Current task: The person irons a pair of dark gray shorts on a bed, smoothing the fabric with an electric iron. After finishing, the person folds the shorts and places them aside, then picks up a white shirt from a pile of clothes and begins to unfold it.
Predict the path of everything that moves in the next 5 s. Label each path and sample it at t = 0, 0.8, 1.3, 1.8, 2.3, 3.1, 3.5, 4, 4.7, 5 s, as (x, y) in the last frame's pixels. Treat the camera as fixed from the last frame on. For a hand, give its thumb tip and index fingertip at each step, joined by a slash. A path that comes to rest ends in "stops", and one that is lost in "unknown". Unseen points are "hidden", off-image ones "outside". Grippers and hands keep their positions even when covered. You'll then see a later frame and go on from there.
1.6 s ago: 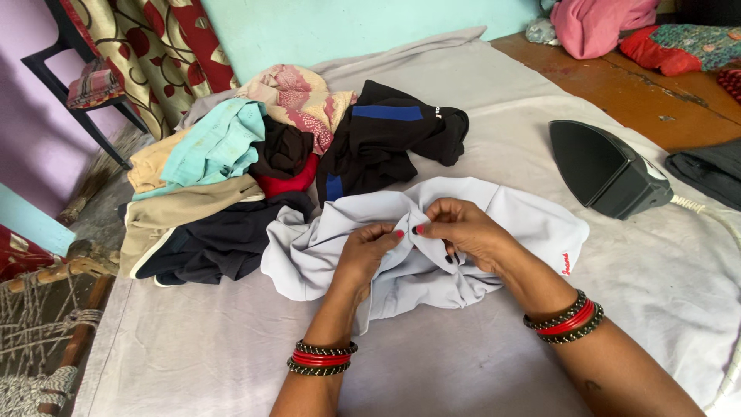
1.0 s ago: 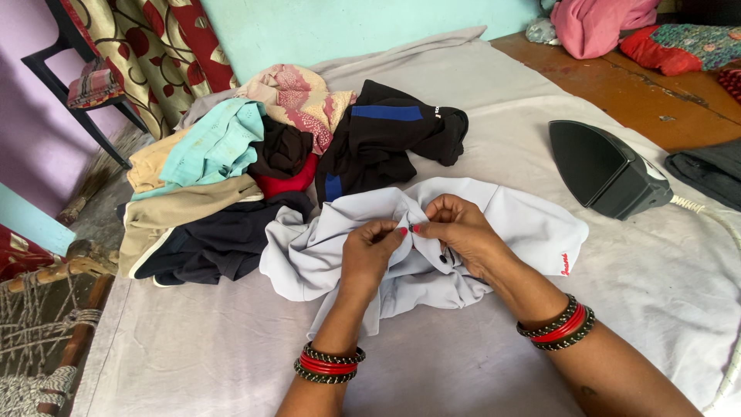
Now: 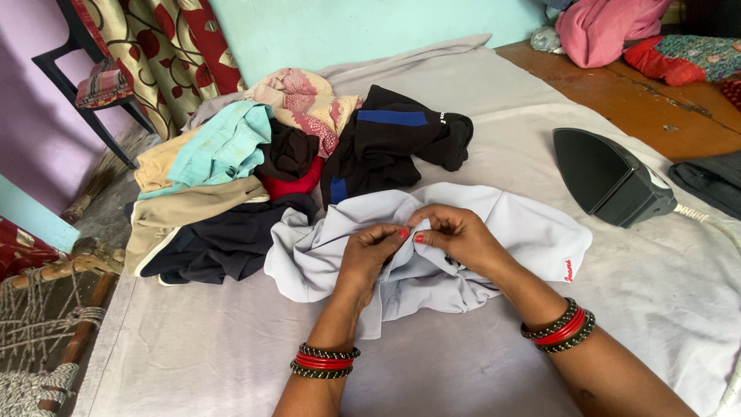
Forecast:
left hand: (402, 235)/(408, 231) (403, 240)/(408, 233) (398, 234)/(403, 224) (391, 207)/(392, 198) (397, 219)/(397, 214) (390, 214)/(394, 204) (393, 209)/(395, 207) (379, 213)/(377, 205) (351, 230)/(350, 230) (354, 201)/(355, 209)
right hand: (418, 239)/(409, 225) (415, 243)/(410, 229) (413, 239)/(410, 223) (403, 210)/(405, 194) (408, 219)/(407, 207) (406, 216)/(396, 204) (404, 213)/(399, 203) (400, 236)/(400, 220) (426, 198)/(425, 183) (410, 206)/(401, 194)

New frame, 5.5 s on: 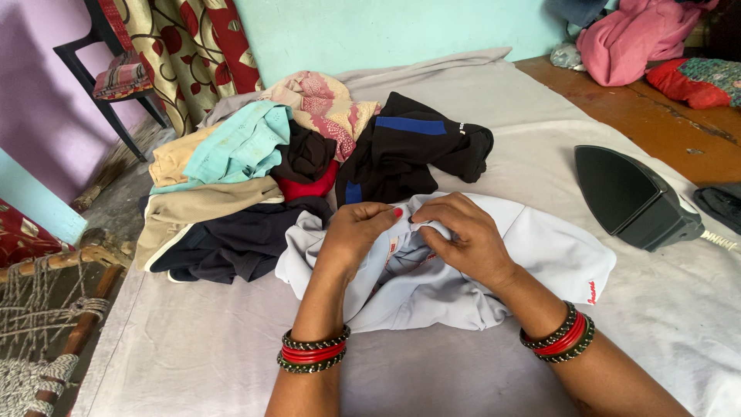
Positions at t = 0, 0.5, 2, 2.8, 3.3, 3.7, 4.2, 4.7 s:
pale gray-white polo shirt: (438, 266) (436, 269) (437, 272) (435, 273) (441, 266) (439, 287) (438, 271) (434, 273)
left hand: (397, 212)/(403, 215) (403, 218)/(405, 219) (394, 225)/(394, 207) (400, 237)/(396, 203) (395, 234)/(393, 207) (389, 234)/(388, 213) (383, 226)/(378, 224) (394, 236)/(397, 224)
right hand: (421, 231)/(418, 218) (418, 234)/(416, 221) (412, 242)/(409, 229) (412, 243)/(404, 219) (424, 235)/(410, 213) (409, 271)/(393, 269) (421, 236)/(423, 222) (413, 242)/(411, 228)

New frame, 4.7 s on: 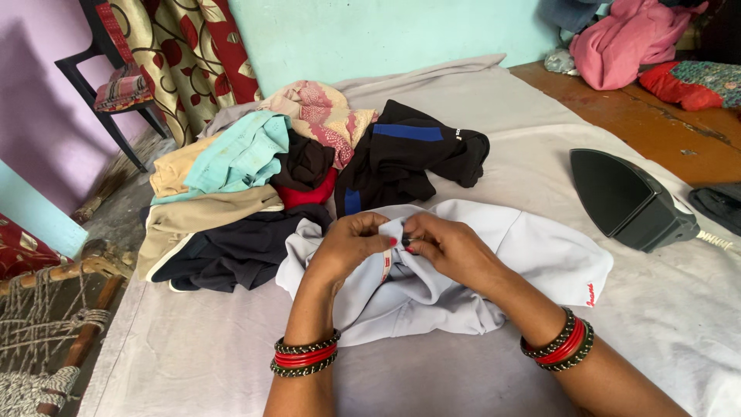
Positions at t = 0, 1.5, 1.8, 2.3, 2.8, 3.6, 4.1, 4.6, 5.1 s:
left hand: (393, 241)/(396, 229) (409, 236)/(408, 217) (411, 235)/(411, 217) (413, 230)/(411, 217) (409, 235)/(407, 219) (415, 233)/(410, 222) (413, 230)/(409, 217) (410, 232)/(407, 222) (411, 231)/(412, 219)
right hand: (411, 246)/(409, 233) (419, 235)/(416, 222) (422, 232)/(421, 220) (420, 229)/(421, 224) (419, 232)/(419, 224) (423, 236)/(419, 221) (423, 233)/(423, 224) (421, 238)/(418, 219) (420, 240)/(417, 219)

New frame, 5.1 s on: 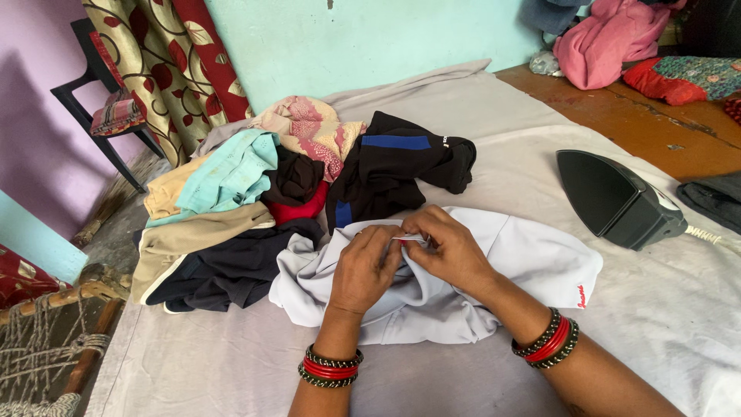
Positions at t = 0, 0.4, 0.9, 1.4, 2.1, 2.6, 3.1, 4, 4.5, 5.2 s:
pale gray-white polo shirt: (426, 280) (428, 281) (427, 281) (426, 279) (425, 280) (423, 261) (433, 257) (429, 268) (431, 264) (369, 259)
left hand: (397, 241)/(397, 229) (391, 242)/(401, 227) (400, 239)/(402, 230) (372, 263)/(367, 240) (379, 263)/(365, 247) (322, 235)/(314, 226) (348, 237)/(338, 237) (325, 237)/(323, 232) (443, 296)/(405, 298) (231, 223)/(218, 205)
right hand: (407, 249)/(402, 228) (417, 240)/(408, 233) (414, 239)/(410, 236) (414, 231)/(420, 224) (419, 245)/(419, 231) (460, 213)/(456, 199) (384, 292)/(382, 271) (482, 217)/(480, 207) (498, 220)/(500, 211) (485, 200)/(493, 213)

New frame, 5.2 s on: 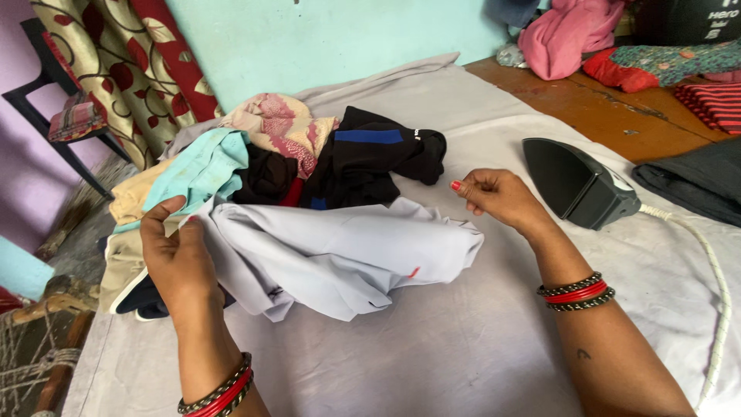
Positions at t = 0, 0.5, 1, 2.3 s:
pale gray-white polo shirt: (342, 253) (354, 258) (338, 257) (338, 286)
left hand: (197, 223)/(182, 206) (350, 269)/(340, 215) (274, 227)/(280, 206) (248, 302)/(249, 285)
right hand: (452, 189)/(462, 202) (422, 258)/(431, 259) (416, 256)/(401, 210) (423, 270)/(417, 254)

